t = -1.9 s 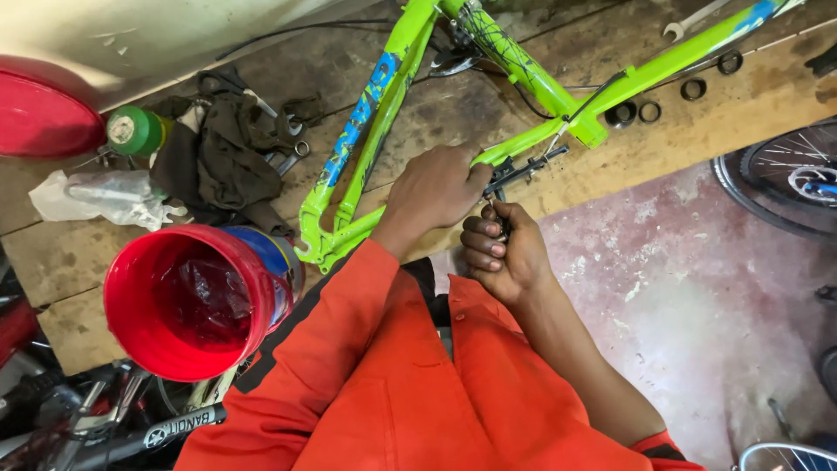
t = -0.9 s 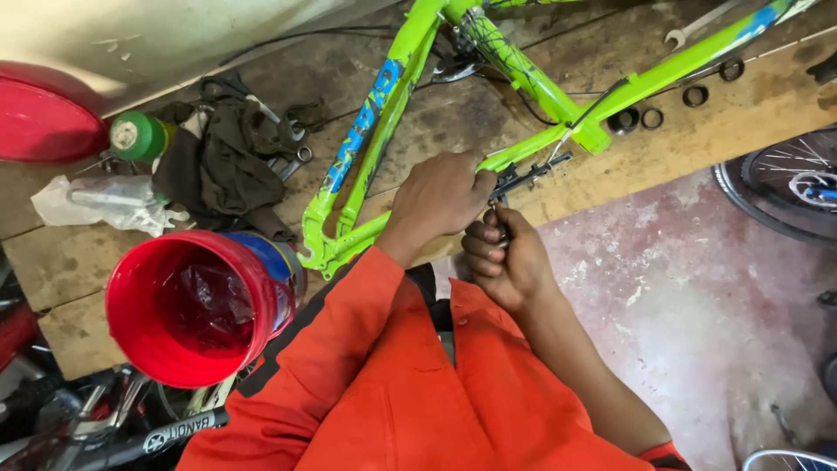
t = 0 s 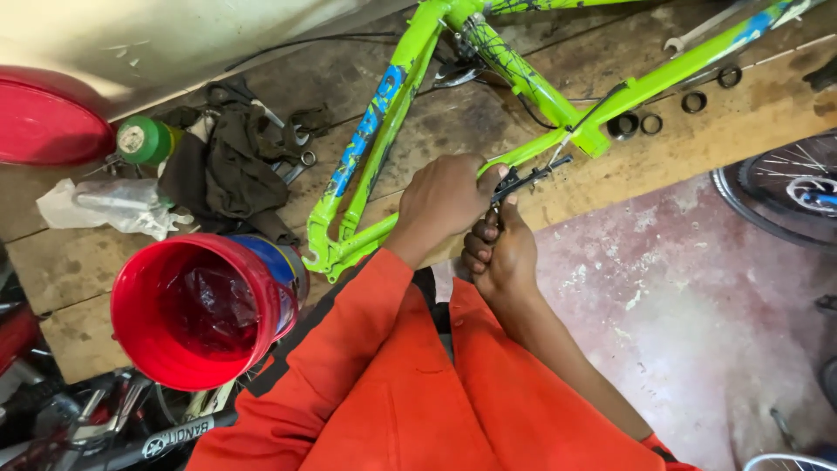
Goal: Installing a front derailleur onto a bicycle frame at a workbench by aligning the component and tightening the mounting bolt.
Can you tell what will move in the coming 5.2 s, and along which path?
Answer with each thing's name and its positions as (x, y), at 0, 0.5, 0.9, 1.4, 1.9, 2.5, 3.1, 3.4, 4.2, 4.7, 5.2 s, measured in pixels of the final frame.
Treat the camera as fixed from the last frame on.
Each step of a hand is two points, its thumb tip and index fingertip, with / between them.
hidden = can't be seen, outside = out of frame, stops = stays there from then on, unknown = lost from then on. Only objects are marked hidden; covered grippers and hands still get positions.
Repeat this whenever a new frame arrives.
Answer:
lime green bicycle frame: (543, 141) (545, 137) (540, 136) (552, 138) (552, 148) (552, 154) stops
folding hex key multi-tool: (493, 218) (491, 215) (500, 223) (504, 220) (506, 224) (507, 245) (509, 242) (502, 217) (510, 238) (511, 243) (504, 228)
left hand: (498, 169)/(476, 189) (503, 171)/(479, 193) (500, 171)/(475, 190) (513, 191)/(488, 197) (511, 191)/(475, 202) (506, 181)/(474, 193) (505, 168)/(475, 201) (504, 162)/(478, 199) (519, 194)/(472, 205) (518, 221)/(472, 207) (517, 225)/(474, 206)
right hand: (510, 201)/(492, 221) (508, 195)/(490, 219) (499, 208)/(491, 220) (490, 236)/(482, 227) (491, 228)/(481, 230) (507, 230)/(477, 225) (497, 230)/(472, 239) (497, 228)/(512, 233) (498, 228)/(478, 230) (514, 222)/(487, 221) (492, 226)/(494, 222)

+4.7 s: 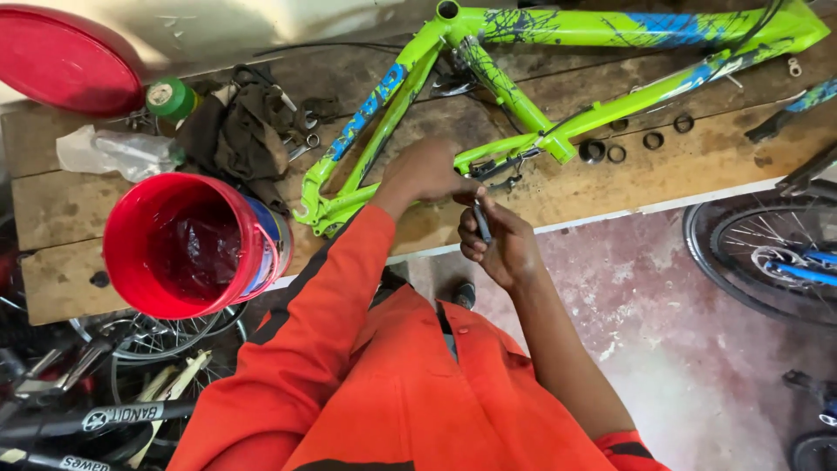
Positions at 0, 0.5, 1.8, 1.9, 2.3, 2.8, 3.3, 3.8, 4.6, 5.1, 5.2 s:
lime green bicycle frame: (521, 141) (522, 142) (526, 140) (526, 139) (523, 140) (524, 137) (535, 134) (575, 126) (578, 125) (584, 127) (584, 130)
folding hex key multi-tool: (481, 220) (478, 210) (475, 208) (479, 211) (485, 216) (487, 215) (492, 209) (537, 203) (534, 216) stops
left hand: (488, 196)/(450, 184) (487, 200)/(452, 184) (480, 188)/(455, 178) (474, 184)/(455, 178) (480, 186)/(452, 177) (466, 181)/(455, 178) (493, 186)/(459, 180) (533, 173)/(503, 165) (525, 154)/(516, 173) (532, 153)/(516, 163) (532, 154)/(518, 164)
right hand: (486, 200)/(463, 198) (466, 205)/(469, 205) (466, 210)/(476, 209) (462, 211)/(476, 209) (466, 212)/(480, 201) (506, 185)/(462, 198) (473, 203)/(480, 197) (515, 193)/(522, 189) (549, 202)/(528, 189) (528, 204)/(539, 214) (524, 204)/(535, 210)

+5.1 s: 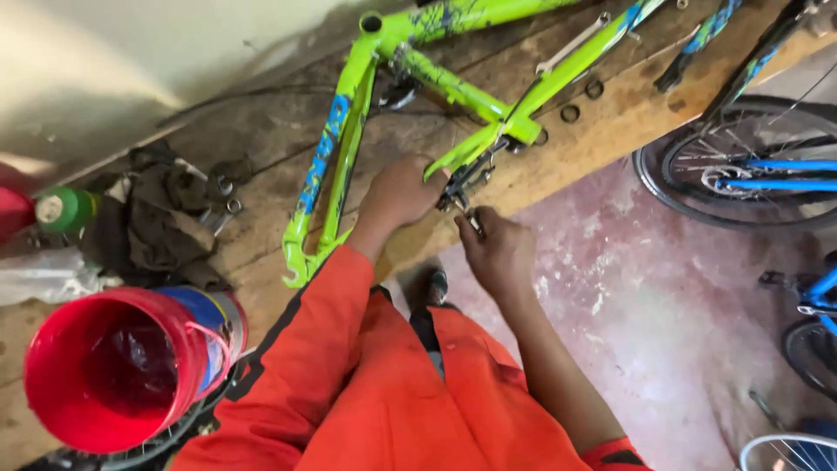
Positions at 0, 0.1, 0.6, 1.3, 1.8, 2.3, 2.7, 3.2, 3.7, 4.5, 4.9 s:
folding hex key multi-tool: (472, 220) (474, 225) (475, 223) (479, 225) (472, 224) (484, 227) (482, 236) (467, 239) (461, 233) (458, 230) (451, 231)
left hand: (445, 173)/(435, 182) (445, 174)/(438, 183) (444, 173)/(440, 197) (440, 159)/(446, 191) (444, 163)/(441, 192) (458, 174)/(447, 195) (455, 179)/(444, 180) (462, 165)/(447, 170) (457, 165)/(443, 173) (455, 167)/(443, 176) (452, 166)/(439, 179)
right hand: (460, 219)/(475, 224) (455, 221)/(469, 222) (456, 222)/(464, 209) (454, 224)/(467, 204) (458, 220)/(464, 206) (465, 223)/(473, 208) (486, 229)/(487, 219) (462, 233)/(458, 224) (465, 217)/(452, 216) (463, 216)/(450, 216) (456, 211)/(449, 217)

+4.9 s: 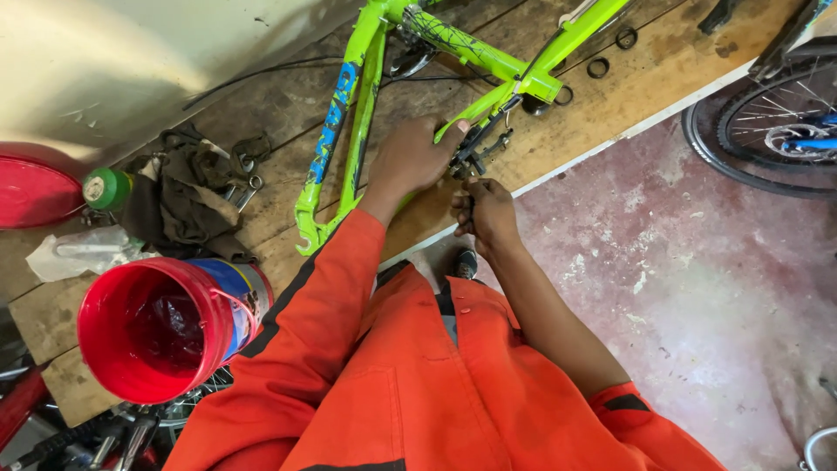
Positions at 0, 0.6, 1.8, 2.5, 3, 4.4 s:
folding hex key multi-tool: (468, 200) (471, 206) (474, 196) (480, 197) (466, 182) (479, 197)

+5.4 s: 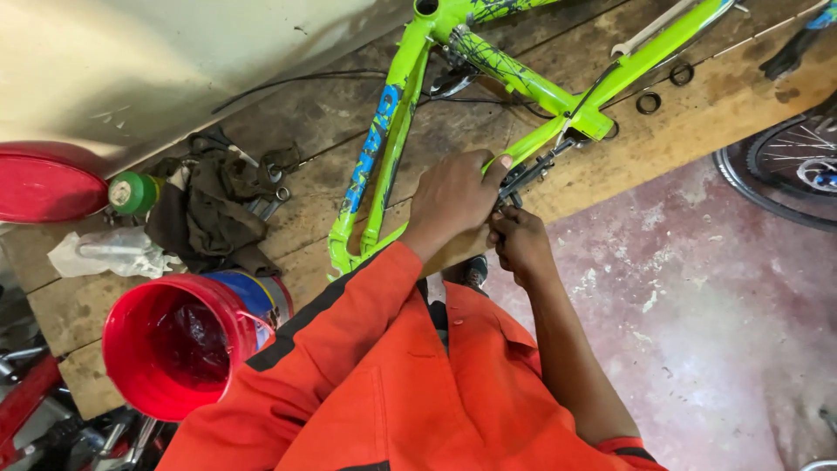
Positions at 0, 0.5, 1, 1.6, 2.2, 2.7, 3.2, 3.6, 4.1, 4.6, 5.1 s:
folding hex key multi-tool: (501, 217) (502, 215) (491, 221) (493, 226) (494, 231) (507, 230) (493, 228) (492, 225) (489, 235) (499, 225) (498, 236)
left hand: (506, 160)/(495, 178) (501, 156)/(493, 179) (501, 158)/(486, 181) (501, 161)/(487, 178) (502, 159)/(491, 179) (502, 160)/(489, 179) (504, 159)/(489, 177) (508, 161)/(490, 177) (502, 157)/(491, 173) (503, 154)/(491, 169) (477, 250)/(479, 225)

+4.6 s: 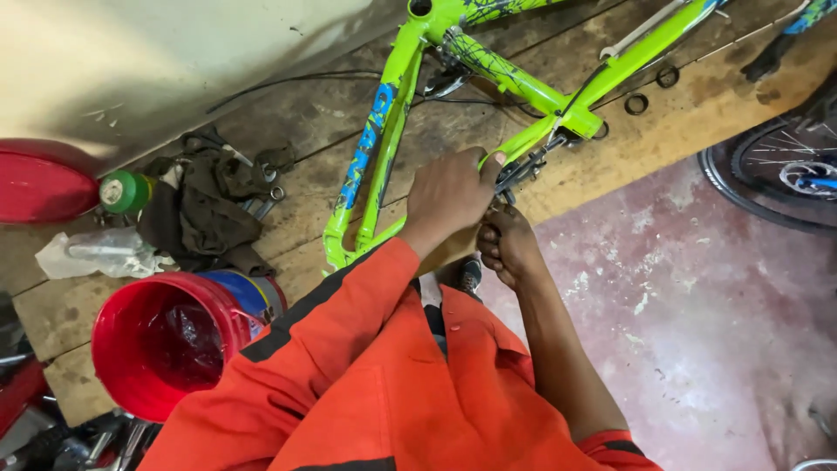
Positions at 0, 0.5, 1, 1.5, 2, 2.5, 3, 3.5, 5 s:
left hand: (494, 153)/(483, 168) (470, 248)/(471, 223) (434, 248)/(428, 240) (444, 230)/(434, 234) (442, 230)/(432, 232) (439, 229)/(427, 228) (446, 224)/(433, 240) stops
right hand: (486, 212)/(489, 215) (496, 208)/(479, 219) (502, 207)/(488, 215) (504, 211)/(491, 217) (499, 210)/(485, 217) (495, 212)/(484, 219) (496, 216)/(489, 223) (498, 213)/(488, 214) (497, 207)/(493, 213)

